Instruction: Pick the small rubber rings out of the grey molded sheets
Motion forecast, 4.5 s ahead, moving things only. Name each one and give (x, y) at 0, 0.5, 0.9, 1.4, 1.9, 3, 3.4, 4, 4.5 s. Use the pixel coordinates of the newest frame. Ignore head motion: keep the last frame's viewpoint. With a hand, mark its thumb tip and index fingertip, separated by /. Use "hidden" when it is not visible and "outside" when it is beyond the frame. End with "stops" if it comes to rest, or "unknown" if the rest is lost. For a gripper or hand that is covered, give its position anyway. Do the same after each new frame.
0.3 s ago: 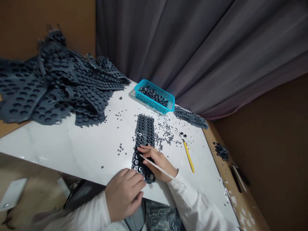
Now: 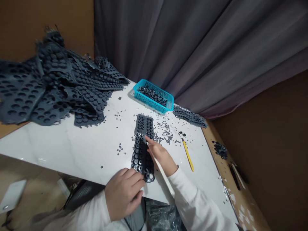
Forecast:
white stick tool: (163, 173) (162, 173) (160, 185) (165, 177) (160, 179) (162, 203) (165, 187) (163, 202) (169, 194)
left hand: (141, 188)/(143, 189) (141, 188)/(144, 187) (141, 188)/(142, 190) (142, 188)/(144, 188) (141, 189)/(143, 189) (134, 194)/(141, 192) stops
right hand: (148, 152)/(144, 150) (144, 163)/(141, 161) (143, 161)/(139, 160) (144, 168)/(142, 165) (148, 157)/(144, 155) (140, 174)/(139, 172) (148, 161)/(144, 160) (141, 183)/(139, 179) (150, 167)/(146, 165)

